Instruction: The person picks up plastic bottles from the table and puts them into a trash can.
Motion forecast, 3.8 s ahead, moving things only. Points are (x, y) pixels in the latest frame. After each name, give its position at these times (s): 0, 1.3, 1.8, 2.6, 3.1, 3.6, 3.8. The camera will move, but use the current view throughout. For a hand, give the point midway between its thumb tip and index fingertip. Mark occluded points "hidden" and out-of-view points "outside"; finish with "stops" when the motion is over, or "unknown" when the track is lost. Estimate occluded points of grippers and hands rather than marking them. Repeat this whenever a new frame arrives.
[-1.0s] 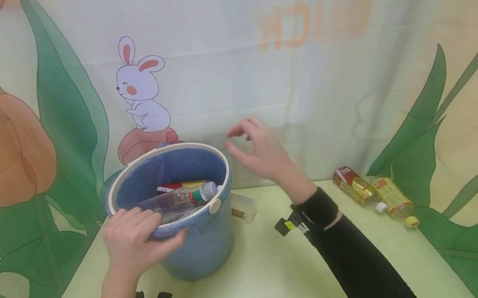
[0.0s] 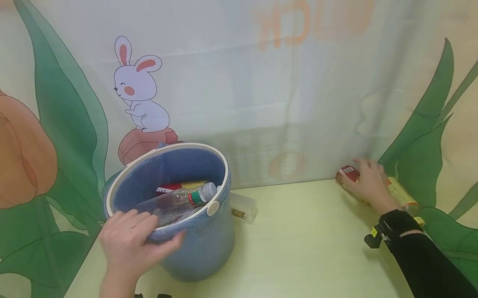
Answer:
red and gold label bottle: (357, 184) (355, 187) (354, 187) (348, 177) (331, 148) (297, 127) hidden
right hand: (330, 166) (332, 180) (332, 181) (326, 170) (313, 144) (283, 124) unknown

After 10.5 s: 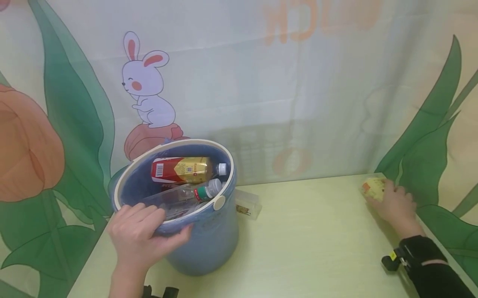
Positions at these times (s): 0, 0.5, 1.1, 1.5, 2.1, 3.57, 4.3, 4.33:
yellow label bottle with yellow cap: (379, 192) (363, 195) (346, 179) (318, 147) (223, 124) (177, 202) (183, 200) (183, 200)
right hand: (357, 185) (341, 187) (323, 171) (298, 143) (215, 127) (170, 199) (175, 178) (176, 177)

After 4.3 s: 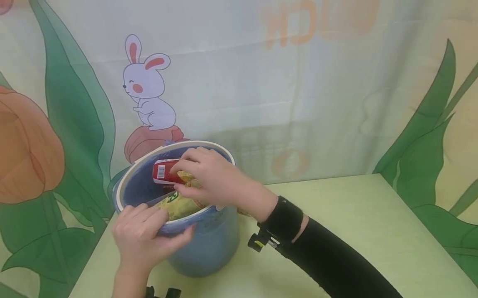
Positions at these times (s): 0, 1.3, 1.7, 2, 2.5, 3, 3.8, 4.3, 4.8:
blue plastic trash can: (181, 209) (181, 210) (184, 208) (185, 208) (185, 208) (185, 208) (180, 210) (182, 210) (194, 205)
clear square bottle with green neck band: (246, 204) (246, 204) (245, 199) (243, 195) (245, 196) (263, 196) (291, 206) (281, 205) (295, 179)
left hand: (175, 218) (174, 220) (174, 220) (175, 219) (175, 220) (175, 219) (175, 218) (177, 218) (188, 212)
right hand: (178, 178) (239, 178) (233, 186) (231, 188) (240, 192) (256, 192) (283, 200) (274, 200) (287, 180)

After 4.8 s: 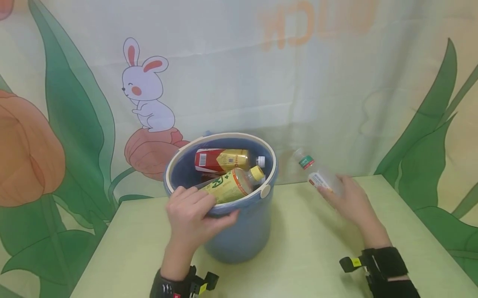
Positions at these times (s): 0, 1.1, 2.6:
blue plastic trash can: (225, 197) (234, 193) hidden
clear square bottle with green neck band: (321, 176) (227, 152) (238, 157)
right hand: (312, 177) (229, 150) unknown

